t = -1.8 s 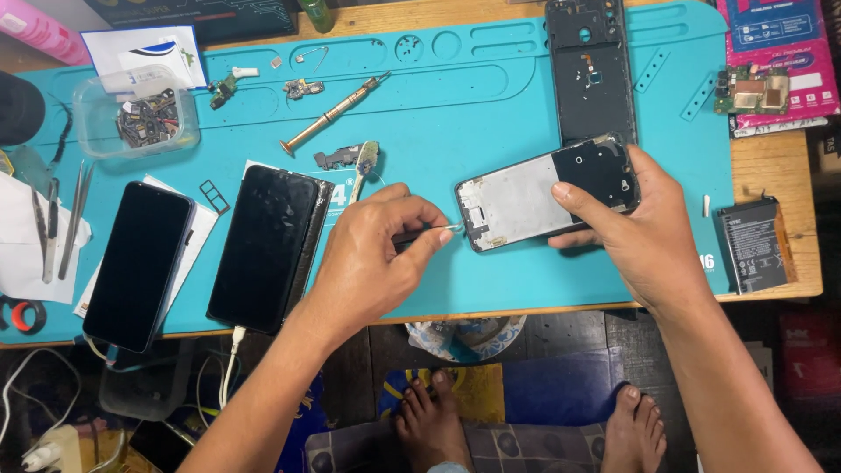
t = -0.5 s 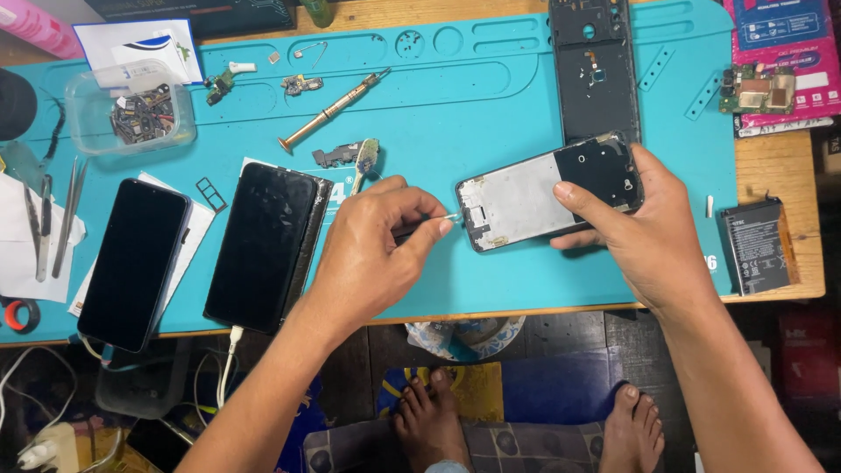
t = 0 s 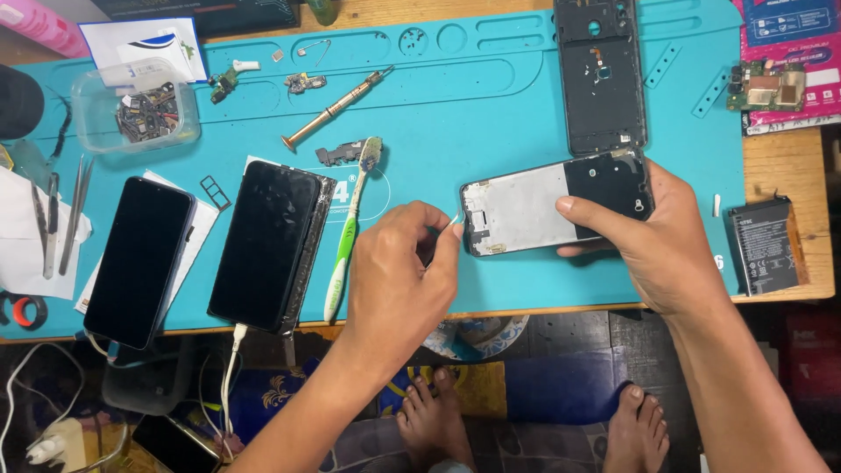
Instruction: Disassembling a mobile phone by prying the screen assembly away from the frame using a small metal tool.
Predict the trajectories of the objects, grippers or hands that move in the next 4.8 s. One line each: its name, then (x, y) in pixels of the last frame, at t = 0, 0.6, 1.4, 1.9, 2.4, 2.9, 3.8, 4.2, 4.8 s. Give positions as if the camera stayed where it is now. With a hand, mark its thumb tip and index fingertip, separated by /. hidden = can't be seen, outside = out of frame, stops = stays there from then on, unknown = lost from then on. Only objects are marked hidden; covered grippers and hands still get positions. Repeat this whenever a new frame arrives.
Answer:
curved metal tweezers: (435, 240) (441, 249) (438, 236) (438, 225) (441, 219) (436, 217) (432, 210) (430, 199) (427, 224)
left hand: (455, 226)/(449, 241) (468, 238)/(460, 260) (464, 222)/(456, 250) (463, 209)/(454, 240) (465, 206)/(455, 233) (462, 202)/(453, 228) (452, 200)/(445, 209) (452, 193)/(447, 202) (452, 214)/(447, 227)

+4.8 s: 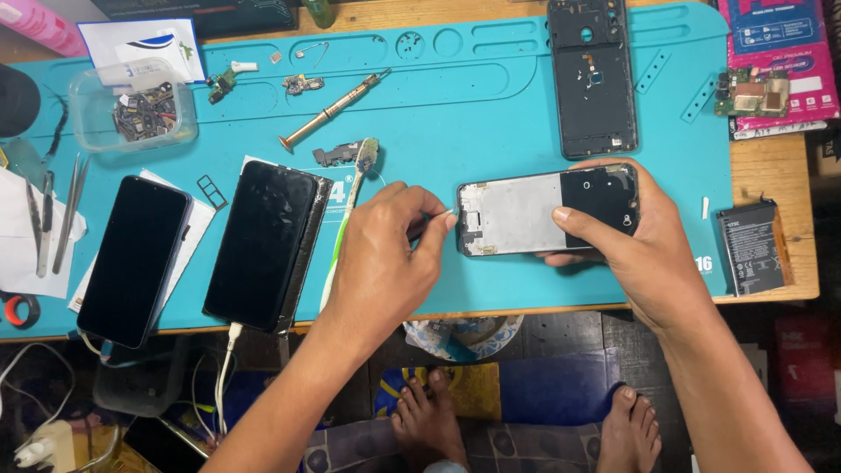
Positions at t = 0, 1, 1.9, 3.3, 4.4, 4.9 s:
curved metal tweezers: (423, 225) (422, 237) (419, 238) (430, 271) (414, 254) (415, 255)
left hand: (448, 214)/(443, 228) (450, 234)/(445, 239) (446, 237)/(443, 243) (450, 262)/(447, 280) (436, 249)/(438, 245) (436, 250)/(437, 248)
right hand: (556, 212)/(572, 181) (556, 212)/(570, 179) (555, 210)/(571, 181) (557, 221)/(563, 199) (555, 215)/(569, 187) (555, 216)/(568, 185)

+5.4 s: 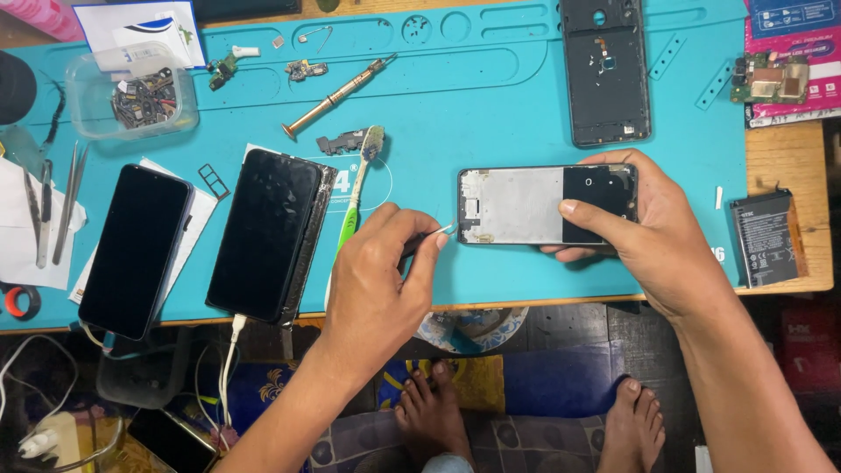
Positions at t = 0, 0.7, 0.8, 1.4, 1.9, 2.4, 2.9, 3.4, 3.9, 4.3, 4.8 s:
silver and black phone frame: (548, 204) (547, 203) (547, 203) (547, 203) (547, 202) (538, 186) stops
right hand: (563, 204)/(577, 176) (563, 203)/(576, 171) (564, 203)/(576, 173) (562, 202)/(575, 175) (564, 200)/(578, 170) (557, 183)/(584, 114) (557, 183)/(582, 114) (557, 182)/(581, 118) (557, 181)/(579, 119) stops

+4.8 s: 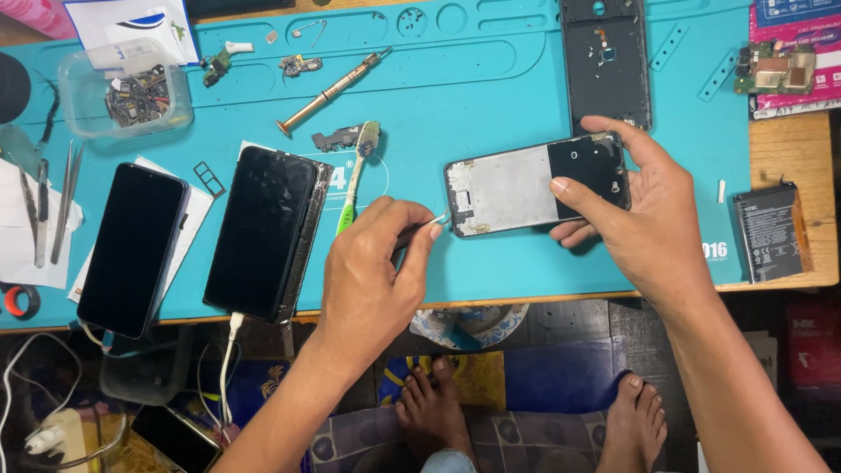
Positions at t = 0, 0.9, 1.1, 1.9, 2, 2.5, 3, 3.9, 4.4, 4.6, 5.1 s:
silver and black phone frame: (536, 185) (536, 185) (536, 185) (537, 183) (537, 184) (536, 181) (550, 183) (652, 255) (657, 255) (659, 243) (578, 152)
curved metal tweezers: (411, 234) (424, 245) (420, 238) (423, 239) (424, 239) (420, 236) (428, 242) (465, 254) (472, 262) (470, 268) (431, 237)
left hand: (434, 227)/(431, 233) (443, 234)/(439, 237) (440, 234)/(437, 235) (442, 231)/(440, 230) (442, 232)/(440, 231) (439, 231)/(437, 230) (471, 233)/(452, 212) (498, 252)/(514, 231) (500, 259)/(519, 254) (503, 278)/(508, 242) (464, 233)/(478, 242)
right hand: (555, 180)/(577, 120) (554, 180)/(577, 122) (555, 181)/(577, 124) (555, 179)/(577, 129) (555, 179)/(577, 128) (555, 180)/(577, 129) (571, 180)/(592, 132) (552, 247)/(625, 192) (546, 254)/(567, 204) (555, 244)/(623, 187) (564, 222)/(589, 173)

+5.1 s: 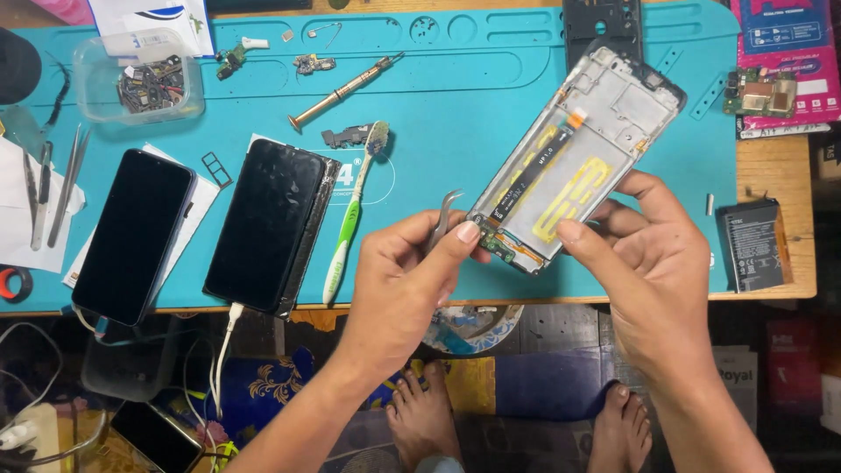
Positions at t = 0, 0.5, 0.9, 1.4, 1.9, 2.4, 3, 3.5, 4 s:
silver and black phone frame: (580, 158) (579, 159) (643, 207) (643, 209) (622, 185) (616, 180) (614, 184) (618, 185) (627, 195)
curved metal tweezers: (438, 233) (434, 237) (506, 305) (473, 262) (469, 222) (470, 232) (465, 225) (470, 229) (473, 235)
left hand: (470, 229)/(482, 239) (472, 232)/(475, 244) (523, 285)/(526, 258) (496, 242)/(500, 263) (491, 211)/(501, 191) (495, 221)/(510, 203) (495, 209)/(516, 228) (501, 221)/(510, 201) (504, 224)/(516, 199)
right hand: (564, 224)/(588, 179) (569, 221)/(592, 179) (593, 209)/(610, 140) (583, 201)/(634, 148) (569, 180)/(610, 132) (566, 176)/(600, 127) (561, 183)/(589, 132) (567, 180)/(595, 132) (572, 185)/(605, 142)

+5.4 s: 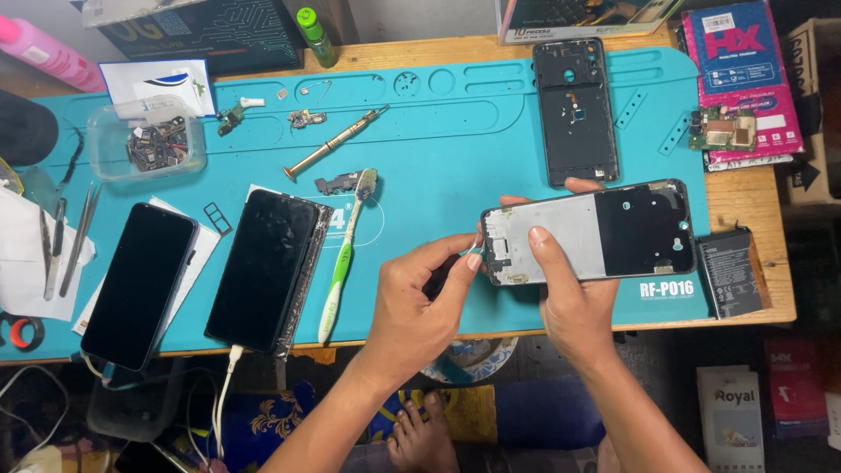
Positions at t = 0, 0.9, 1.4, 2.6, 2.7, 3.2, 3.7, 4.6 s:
silver and black phone frame: (587, 235) (585, 225) (585, 226) (585, 225) (585, 225) (586, 227) (580, 205) (588, 204)
left hand: (476, 255)/(495, 236) (473, 260)/(483, 231) (474, 260)/(483, 230) (475, 265)/(485, 232) (474, 262)/(485, 234) (471, 258)/(486, 232) (464, 239)/(483, 222) (468, 251)/(477, 217)
right hand: (538, 229)/(565, 188) (536, 224)/(560, 165) (537, 225)/(559, 165) (538, 226)/(556, 167) (539, 226)/(555, 170) (535, 227)/(558, 171) (523, 213)/(544, 154) (532, 211)/(557, 155)

